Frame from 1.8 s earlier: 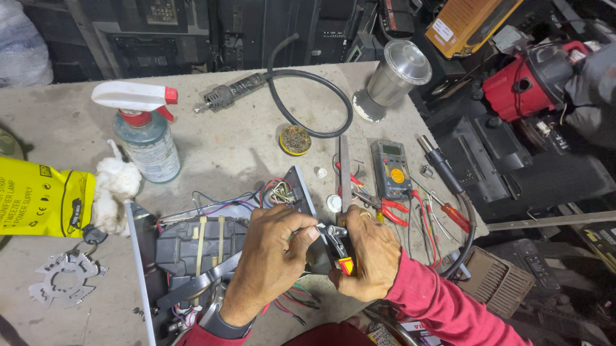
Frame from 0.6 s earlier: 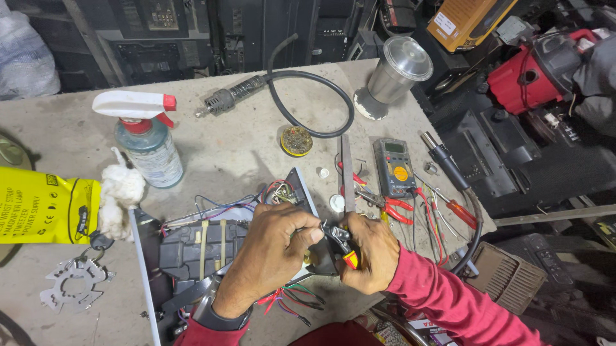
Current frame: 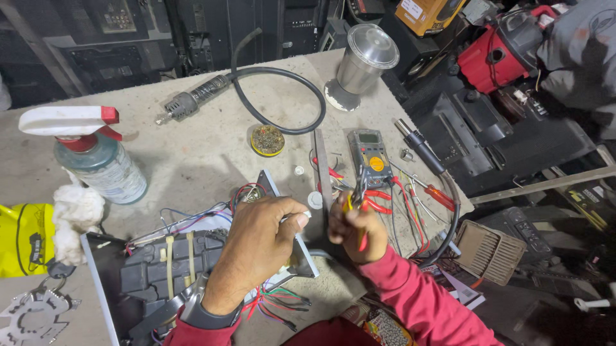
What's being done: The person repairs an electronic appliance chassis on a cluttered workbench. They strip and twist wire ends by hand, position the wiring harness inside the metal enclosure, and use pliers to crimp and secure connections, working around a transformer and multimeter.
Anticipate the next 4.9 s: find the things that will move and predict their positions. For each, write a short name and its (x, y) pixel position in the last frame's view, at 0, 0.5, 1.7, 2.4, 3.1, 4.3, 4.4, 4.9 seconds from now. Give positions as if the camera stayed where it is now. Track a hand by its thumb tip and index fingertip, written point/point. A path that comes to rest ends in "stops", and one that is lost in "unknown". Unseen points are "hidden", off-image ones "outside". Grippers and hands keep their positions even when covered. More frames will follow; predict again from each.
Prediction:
yellow and red wire stripper: (357, 207) (364, 184) stops
green potentiometer with metal shaft: (304, 215) (273, 223) (267, 234) (269, 234) (269, 232) (272, 240) (272, 240) (275, 248)
small metal ring nut: hidden (351, 235) (318, 227) (285, 229) (272, 233) (272, 242) (273, 244) hidden
left hand: (303, 218)/(303, 213) (277, 230)/(273, 214) (256, 218)/(254, 203) (261, 214)/(259, 202) (262, 207)/(258, 191) (255, 245)/(256, 227) (259, 251)/(262, 232) (282, 267)/(261, 252)
right hand: (335, 234)/(334, 213) (355, 198)/(361, 153) (325, 233)/(325, 219) (293, 235)/(296, 221) (288, 232)/(288, 221) (283, 236)/(281, 225) (285, 239)/(283, 223) (292, 247)/(287, 228)

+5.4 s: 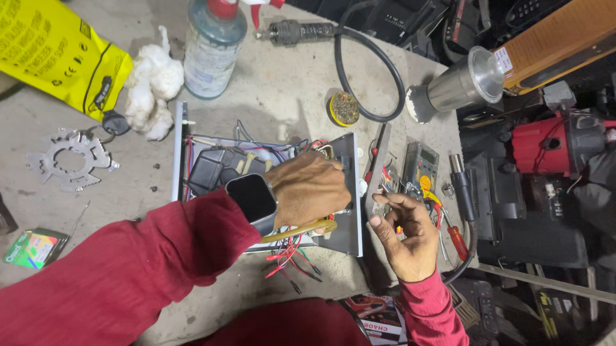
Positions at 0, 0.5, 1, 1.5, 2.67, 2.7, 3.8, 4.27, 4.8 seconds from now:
green potentiometer with metal shaft: hidden hidden hidden hidden (326, 216) (328, 216) (342, 209) (339, 214) (343, 216)
left hand: (325, 222)/(317, 207) (325, 230)/(330, 214) (333, 222)/(328, 210) (328, 224)/(325, 216) (319, 206)/(315, 180) (315, 201)/(312, 180) (331, 181)/(330, 180) (334, 185)/(330, 179) (339, 192)/(337, 185)
right hand: (374, 221)/(389, 199) (364, 222)/(368, 206) (348, 251)/(361, 247) (331, 244)/(338, 228) (349, 217)/(340, 219) (350, 216)/(342, 218) (362, 212)/(353, 211) stops

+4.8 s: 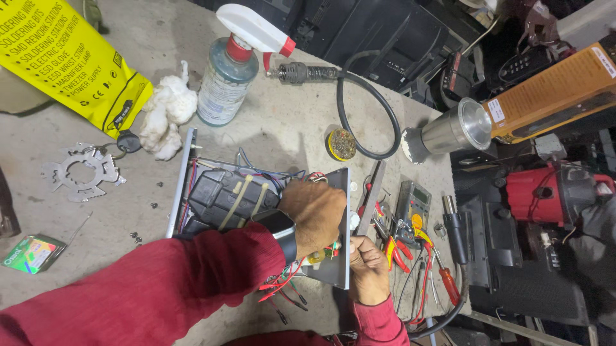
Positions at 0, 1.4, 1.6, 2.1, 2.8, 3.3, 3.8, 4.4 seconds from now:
left hand: (330, 225)/(329, 218) (319, 315)/(325, 288) (328, 317)/(333, 286) (320, 220)/(325, 211) (327, 212)/(325, 210) (350, 272)/(344, 255) (305, 284)/(321, 251) (337, 278)/(317, 261)

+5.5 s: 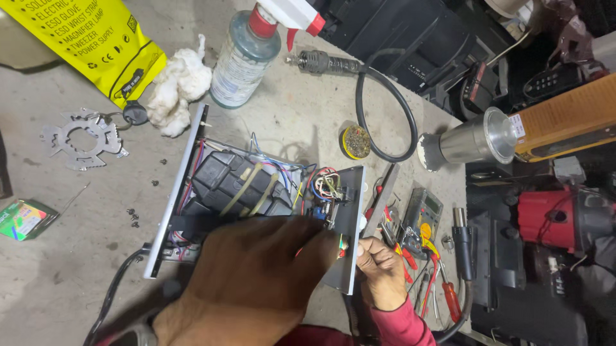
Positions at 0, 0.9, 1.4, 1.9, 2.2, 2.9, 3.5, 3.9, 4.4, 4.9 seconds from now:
open metal appliance chassis: (255, 204) (255, 204) (254, 210) (230, 219) (226, 200) (226, 206) (235, 210) (239, 216) stops
green potentiometer with metal shaft: (341, 247) (334, 252) (339, 253) (345, 255) (359, 256) stops
small metal ring nut: hidden hidden hidden hidden hidden hidden hidden (364, 251) (322, 256) (325, 253)
left hand: (303, 274)/(316, 249) (320, 243)/(325, 235) (360, 273)/(354, 207) (342, 284)/(343, 200) (317, 283)/(318, 197) (325, 281)/(326, 200) (332, 281)/(335, 200) (342, 278)/(347, 201) stops
right hand: (358, 248)/(349, 249) (355, 258)/(349, 256) (344, 252)/(336, 253) (328, 248)/(318, 247) (375, 282)/(378, 273) (373, 272)/(380, 262) (380, 255)/(384, 252) (367, 254)/(365, 251) (327, 267)/(325, 257) (326, 265)/(325, 249)

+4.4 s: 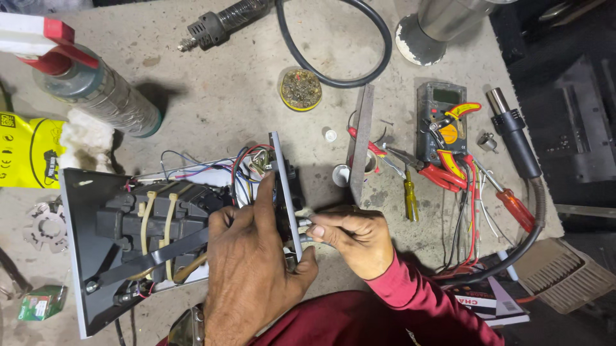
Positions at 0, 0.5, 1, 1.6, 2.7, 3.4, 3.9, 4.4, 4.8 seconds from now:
open metal appliance chassis: (183, 235) (186, 232) (175, 232) (171, 231) (172, 224) (174, 226) (181, 222) (191, 219) (198, 215)
small metal ring nut: (310, 223) (310, 220) (307, 222) (311, 222) (287, 225) (291, 224) (302, 218) hidden hidden
left hand: (305, 253)/(263, 173) (308, 253)/(265, 171) (308, 250)/(264, 170) (298, 256)/(255, 176) (290, 253)/(251, 169) (285, 251)/(246, 173) (304, 252)/(256, 168) (308, 242)/(263, 162) (312, 241)/(266, 162)
right hand: (318, 232)/(315, 222) (315, 231)/(309, 215) (312, 233)/(311, 218) (325, 218)/(323, 214) (292, 227)/(293, 218) (296, 233)/(292, 217) (301, 224)/(298, 210) (313, 211)/(310, 199) (322, 208)/(318, 200)

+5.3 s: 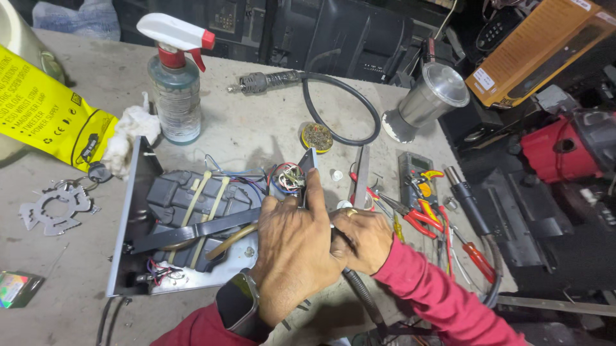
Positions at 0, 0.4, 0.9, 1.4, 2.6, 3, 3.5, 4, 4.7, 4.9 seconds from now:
open metal appliance chassis: (217, 223) (224, 237) (239, 232) (232, 236) (241, 236) (248, 234) (249, 235) (245, 235) stops
small metal ring nut: hidden hidden (310, 216) (299, 209) (294, 210) (292, 213) (292, 213) (292, 214) (293, 212) hidden
left hand: (336, 249)/(308, 166) (324, 240)/(295, 163) (311, 237)/(280, 156) (311, 236)/(277, 155) (310, 238)/(281, 157) (308, 238)/(274, 157) (307, 240)/(274, 158) (308, 237)/(280, 158) (305, 238)/(275, 158) (304, 237)/(273, 157)
right hand: (338, 238)/(331, 223) (332, 216)/(323, 206) (317, 223)/(320, 211) (309, 200)/(307, 212) (315, 207)/(306, 199) (308, 213)/(307, 200) (299, 219)/(303, 210) (303, 204)/(297, 215) (302, 210)/(300, 211) (299, 209)/(297, 218)

